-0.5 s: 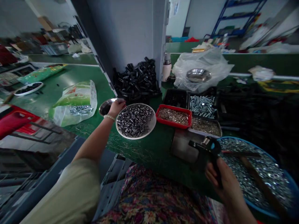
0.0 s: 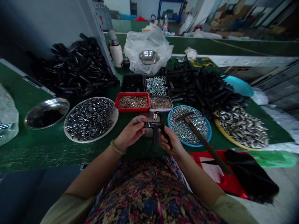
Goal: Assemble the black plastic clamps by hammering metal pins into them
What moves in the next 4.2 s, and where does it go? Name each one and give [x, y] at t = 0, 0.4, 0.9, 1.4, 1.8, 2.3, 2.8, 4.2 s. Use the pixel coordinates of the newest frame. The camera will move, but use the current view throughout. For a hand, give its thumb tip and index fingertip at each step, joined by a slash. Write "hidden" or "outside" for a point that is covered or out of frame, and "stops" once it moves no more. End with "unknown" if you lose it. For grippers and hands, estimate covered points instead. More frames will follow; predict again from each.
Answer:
black plastic clamp: [157, 131] [156, 123] [107, 132] [50, 142] stops
silver bolt: hidden hidden hidden hidden [167, 86] [155, 104] [151, 124] [170, 134]
small black fitting: hidden hidden hidden hidden hidden [151, 103] [147, 126] hidden
left hand: [144, 123]/[144, 121] [145, 130]/[145, 126] unknown
right hand: [164, 127]/[164, 134] [162, 131]/[162, 125] [160, 92]/[161, 93] [162, 91]/[163, 89] [166, 86]/[167, 86] [154, 106]/[153, 105] [152, 122]/[153, 125] [177, 140]/[171, 133]

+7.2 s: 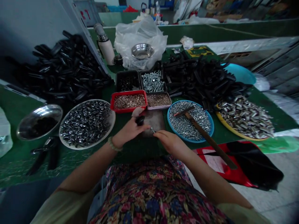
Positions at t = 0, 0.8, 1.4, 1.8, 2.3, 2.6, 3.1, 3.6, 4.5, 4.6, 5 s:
black plastic clamp body: [140, 121] [150, 130] [151, 136] [146, 132] [151, 128] [151, 125] [151, 126] [152, 125] [153, 128] [153, 127] [149, 118]
wooden-handled hammer: [200, 128] [200, 128] [200, 128] [200, 128] [200, 128] [200, 128] [200, 128] [200, 128] [183, 123] [188, 122] [200, 130]
silver bolt: [153, 131] [159, 136] [161, 141] [151, 136] hidden hidden hidden hidden hidden hidden hidden
left hand: [146, 125]/[143, 110] [157, 131]/[153, 125] [160, 142]/[155, 130] [152, 139]/[147, 120] [152, 131]/[156, 122] [151, 132]/[153, 121] [152, 131]/[151, 119] [152, 131]/[151, 117] [153, 131]/[155, 120] [154, 129]/[156, 121] [149, 111]/[148, 106]
right hand: [162, 139]/[152, 135] [162, 140]/[159, 137] [164, 145]/[163, 136] [152, 138]/[156, 134] [137, 100]/[137, 100] [136, 99]/[137, 97] [155, 119]/[155, 120] [167, 120]/[167, 115] [176, 120]/[175, 113] [182, 120]/[183, 113] [235, 113]/[230, 111]

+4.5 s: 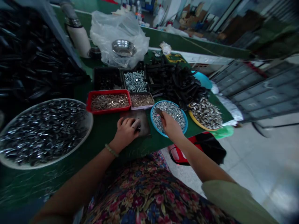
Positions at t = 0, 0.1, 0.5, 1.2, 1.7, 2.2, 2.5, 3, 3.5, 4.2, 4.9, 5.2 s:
black plastic clamp body: [138, 128] [138, 127] [134, 119] [135, 124] [132, 122] [140, 123] [133, 122] [136, 127] [137, 136] [139, 139] [131, 135] [132, 137]
black plastic clamp handle: hidden hidden hidden hidden hidden hidden hidden [171, 89] [159, 132] [154, 139] stops
wooden-handled hammer: [165, 121] [169, 120] [178, 126] stops
shiny metal sleeve: hidden hidden hidden [164, 117] [142, 120] [143, 114] [137, 114] [134, 116] [139, 123] [144, 130] [134, 124] [136, 127]
left hand: [138, 131]/[140, 120] [139, 129]/[141, 121] [134, 111]/[133, 106] [135, 114]/[132, 111] [139, 124]/[132, 108] [145, 120]/[143, 118] [138, 120]/[135, 117] [135, 118]/[134, 118] [140, 124]/[139, 122] [142, 127]/[142, 125] [136, 127]/[135, 126] [138, 130]/[133, 128]
right hand: [159, 119]/[158, 112] [165, 118]/[165, 112] [202, 111]/[198, 109] [161, 118]/[159, 115] [140, 120]/[139, 117] [148, 109]/[143, 106] [173, 87]/[170, 86] [174, 88]/[171, 87] [155, 110]/[155, 117] [145, 117]/[147, 127] [145, 123]/[147, 131] [145, 121]/[145, 131]

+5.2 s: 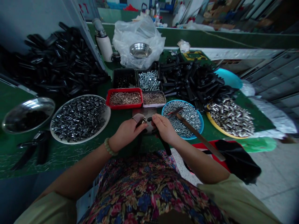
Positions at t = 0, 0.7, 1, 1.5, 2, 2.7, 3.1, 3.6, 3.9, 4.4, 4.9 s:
black plastic clamp body: [141, 131] [146, 131] [141, 126] [140, 125] [140, 125] [144, 124] [145, 126] [145, 125] [144, 124] [144, 125] [141, 121]
black plastic clamp handle: [162, 137] [160, 141] [154, 127] [142, 116] [142, 116] [147, 116] [148, 117] [148, 117] [146, 116] [146, 117] [148, 124]
wooden-handled hammer: [191, 128] [191, 128] [191, 128] [191, 128] [191, 128] [191, 128] [191, 128] [182, 123] [166, 123] [176, 122] [180, 122]
shiny metal sleeve: [144, 121] [144, 120] [144, 120] [146, 119] [146, 119] [151, 118] [150, 120] [150, 122] [148, 120] [146, 121] [146, 114]
left hand: [146, 124]/[143, 122] [152, 127]/[149, 125] [145, 123]/[144, 115] [136, 107]/[138, 106] [130, 94]/[131, 93] [144, 117]/[146, 114] [146, 120]/[147, 117] [144, 123]/[146, 119] [141, 127]/[145, 119] [140, 127]/[146, 120] [140, 121]/[139, 123]
right hand: [153, 116]/[153, 125] [154, 119]/[155, 129] [153, 107]/[147, 114] [135, 95]/[134, 97] [154, 113]/[151, 111] [154, 118]/[154, 119] [156, 120]/[155, 118] [176, 120]/[174, 115] [163, 122]/[160, 117] [172, 120]/[171, 114] [160, 101]/[160, 100]

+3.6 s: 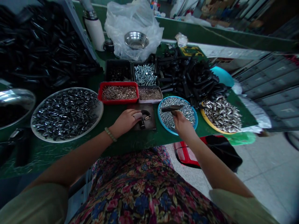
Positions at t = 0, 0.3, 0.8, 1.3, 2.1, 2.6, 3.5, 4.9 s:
black plastic clamp body: [141, 121] [140, 121] [140, 122] [136, 117] [135, 118] [134, 118] [138, 116] [134, 114]
black plastic clamp handle: [143, 113] [142, 112] [142, 113] [144, 121] stops
wooden-handled hammer: [178, 119] [163, 119] [173, 118] [176, 118] [183, 118] [183, 118] [182, 117] [158, 113]
shiny metal sleeve: [147, 118] [144, 117] [143, 117] [142, 111] [139, 109] stops
left hand: [140, 120]/[141, 115] [136, 123]/[141, 115] [136, 123]/[141, 116] [136, 117]/[134, 120] [148, 88]/[150, 88] [133, 109]/[134, 110] [137, 117]/[139, 115] [134, 114]/[133, 108]
right hand: [172, 116]/[170, 111] [159, 118]/[156, 113] [168, 116]/[167, 110] [156, 97]/[156, 95] [146, 105]/[144, 105] [142, 107]/[141, 107] [174, 112]/[175, 108] [152, 114]/[149, 105]

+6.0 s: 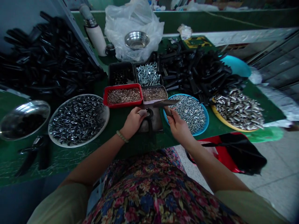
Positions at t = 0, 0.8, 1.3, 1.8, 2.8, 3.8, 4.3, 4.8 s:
black plastic clamp body: [144, 117] [139, 120] [137, 120] [137, 120] [150, 119] [113, 122] [25, 155] hidden
black plastic clamp handle: [150, 121] [149, 123] [148, 123] [148, 123] [161, 123] [115, 131] hidden hidden
wooden-handled hammer: [171, 116] [166, 119] [176, 119] [190, 118] stops
shiny metal sleeve: hidden [144, 112] [142, 112] [142, 112] [153, 104] hidden hidden hidden
left hand: [146, 115]/[146, 115] [140, 129]/[140, 118] [120, 125]/[122, 118] [40, 112]/[35, 113] [135, 112]/[132, 111] [106, 127]/[106, 119] [24, 160]/[22, 161] [35, 121]/[29, 115]
right hand: [168, 117]/[166, 108] [160, 122]/[157, 111] [169, 121]/[167, 113] [156, 125]/[163, 127] [163, 119]/[157, 121] [131, 120]/[125, 115] [148, 82]/[147, 84] [151, 84]/[147, 84]

